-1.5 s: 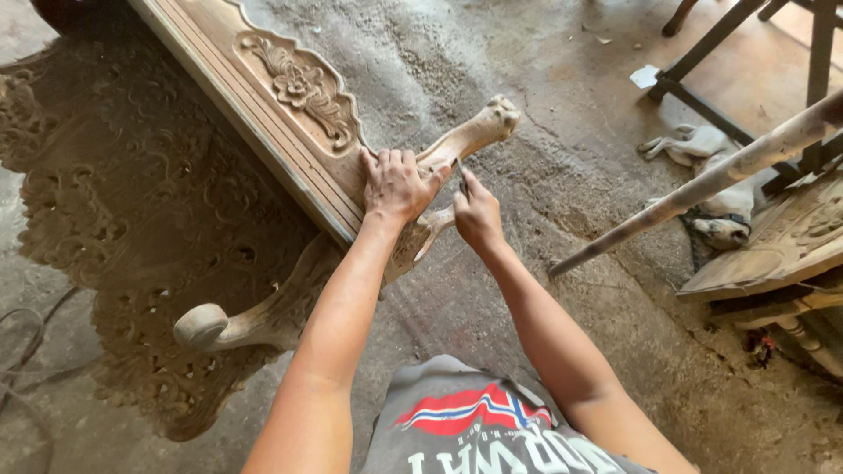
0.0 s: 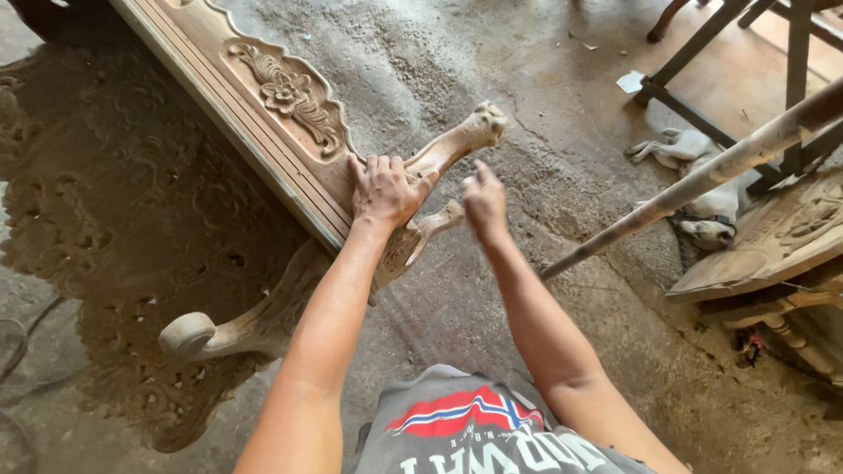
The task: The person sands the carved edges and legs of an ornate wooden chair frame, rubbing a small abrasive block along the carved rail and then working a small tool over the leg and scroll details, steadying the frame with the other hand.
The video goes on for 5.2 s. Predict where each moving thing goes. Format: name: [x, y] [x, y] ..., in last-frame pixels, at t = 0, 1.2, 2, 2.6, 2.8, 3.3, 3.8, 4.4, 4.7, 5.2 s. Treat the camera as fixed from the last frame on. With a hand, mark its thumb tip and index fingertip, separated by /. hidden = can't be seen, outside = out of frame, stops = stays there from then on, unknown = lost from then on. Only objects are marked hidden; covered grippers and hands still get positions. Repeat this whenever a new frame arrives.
small wooden-handled scraping knife: [474, 182] [469, 211] [520, 212] [486, 206] [482, 207] [477, 219] [478, 208] [499, 178] [481, 161] [457, 177]
right hand: [466, 185]/[471, 163] [462, 216]/[461, 190] [513, 226]/[522, 201] [480, 221]/[487, 198] [477, 221]/[483, 198] [472, 234]/[479, 210] [476, 217]/[479, 194] [479, 181]/[472, 160] [468, 167]/[466, 147] [473, 179]/[474, 153]

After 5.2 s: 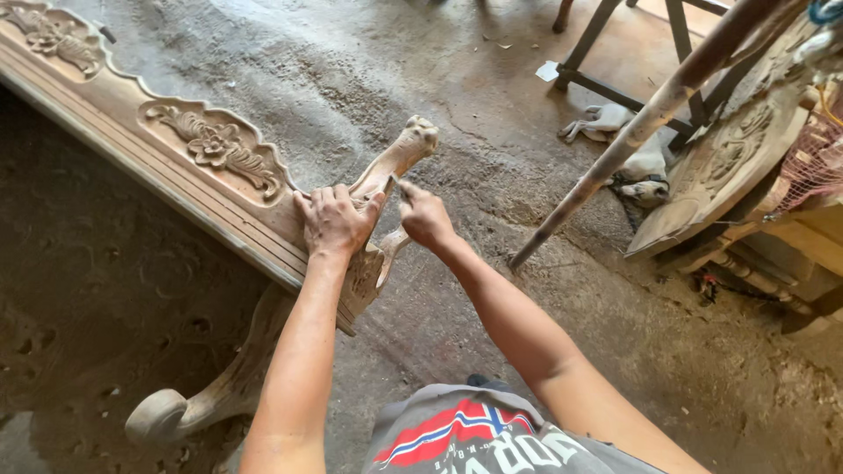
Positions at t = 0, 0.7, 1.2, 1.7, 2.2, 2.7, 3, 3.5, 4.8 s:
small wooden-handled scraping knife: [402, 192] [423, 197] [416, 167] [422, 215] [517, 317] [499, 336] [535, 380] [543, 369] [443, 219]
left hand: [382, 196]/[345, 195] [384, 197]/[344, 194] [382, 192]/[346, 193] [383, 191]/[354, 182] [402, 441]/[402, 404] outside outside outside [387, 184]/[360, 156]
right hand: [417, 191]/[412, 166] [417, 196]/[411, 166] [407, 191]/[399, 165] [419, 233]/[419, 209] [512, 336]/[513, 306] [501, 363]/[499, 325] [530, 404]/[531, 362] [536, 392]/[542, 353] [442, 235]/[445, 211]

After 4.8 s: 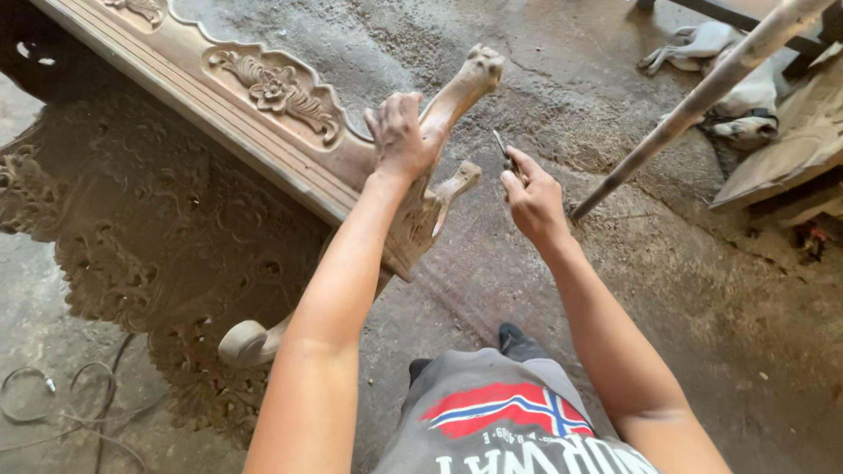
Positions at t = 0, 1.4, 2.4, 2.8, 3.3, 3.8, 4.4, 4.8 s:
small wooden-handled scraping knife: [508, 159] [459, 126] [504, 105] [466, 113] [477, 103] [468, 125] [444, 125] [485, 103]
right hand: [507, 177]/[511, 151] [479, 116]/[472, 97] [485, 131]/[479, 106] [472, 122]/[464, 106] [466, 123]/[460, 104] [483, 132]/[481, 109] [460, 120]/[451, 113] [482, 125]/[475, 106]

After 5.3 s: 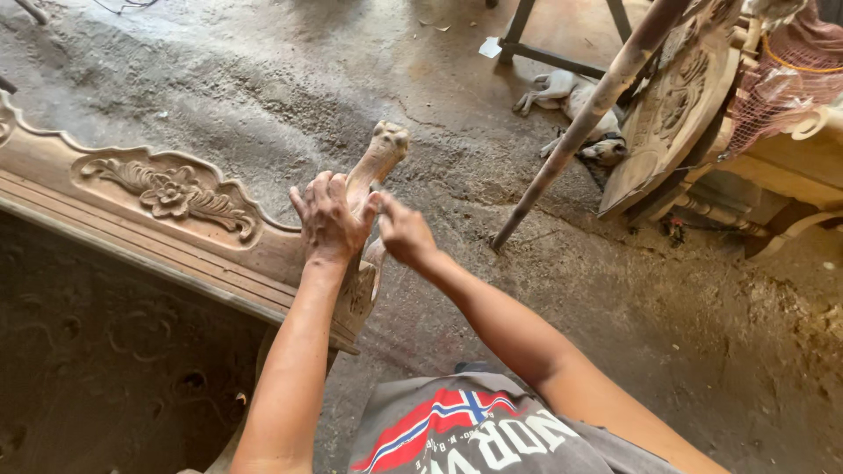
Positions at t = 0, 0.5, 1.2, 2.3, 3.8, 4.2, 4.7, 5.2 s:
small wooden-handled scraping knife: [381, 207] [419, 185] [416, 181] [386, 223] [386, 202] [380, 207] [385, 201] [383, 195]
left hand: [376, 193]/[340, 178] [380, 199]/[341, 179] [377, 199]/[339, 182] [377, 202]/[339, 182] [379, 199]/[341, 178] [370, 206]/[363, 186] stops
right hand: [398, 203]/[393, 176] [405, 213]/[400, 185] [402, 205]/[404, 178] [392, 229]/[390, 200] [402, 199]/[394, 178] [384, 214]/[385, 203] [407, 201]/[392, 192] [365, 206]/[367, 187]

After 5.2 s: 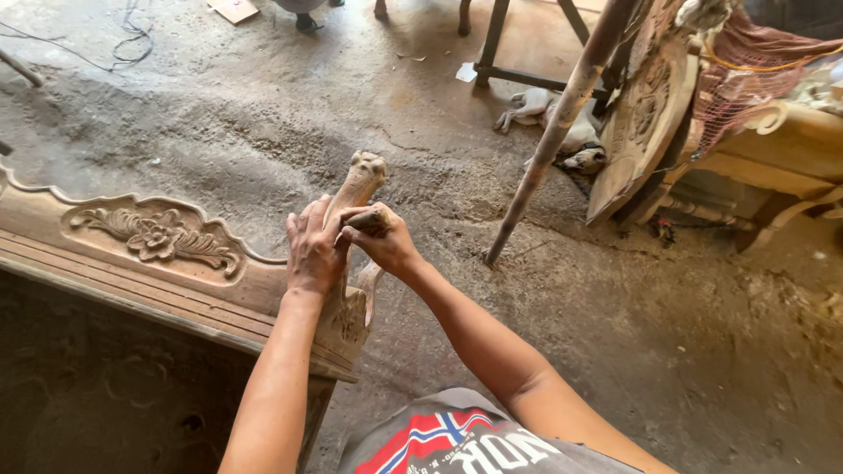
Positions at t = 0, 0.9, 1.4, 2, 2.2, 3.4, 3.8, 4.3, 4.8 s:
small wooden-handled scraping knife: [364, 220] [391, 179] [366, 218] [377, 178] [365, 210] [360, 199] [370, 188] [374, 176] [368, 195]
left hand: [354, 232]/[342, 210] [320, 222]/[282, 211] [327, 225]/[287, 213] stops
right hand: [347, 232]/[348, 213] [376, 182]/[371, 183] [364, 186]/[360, 198] [359, 188]/[357, 195] [359, 189]/[356, 195] [347, 201]/[348, 201] [350, 192]/[351, 200] [353, 199]/[353, 202] [357, 198]/[354, 202]

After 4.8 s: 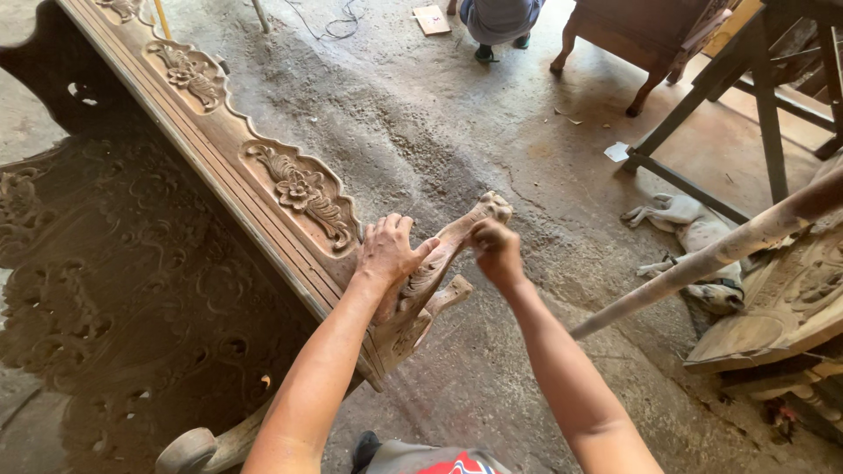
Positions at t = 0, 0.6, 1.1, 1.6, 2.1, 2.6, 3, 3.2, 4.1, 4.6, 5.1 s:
right hand: [473, 235]/[468, 237] [470, 230]/[469, 237] [460, 236]/[461, 238] [470, 243]/[471, 244] [471, 237]/[469, 237] [474, 232]/[468, 239] [466, 235]/[461, 242] [465, 234]/[463, 241] [444, 236]/[449, 236] stops

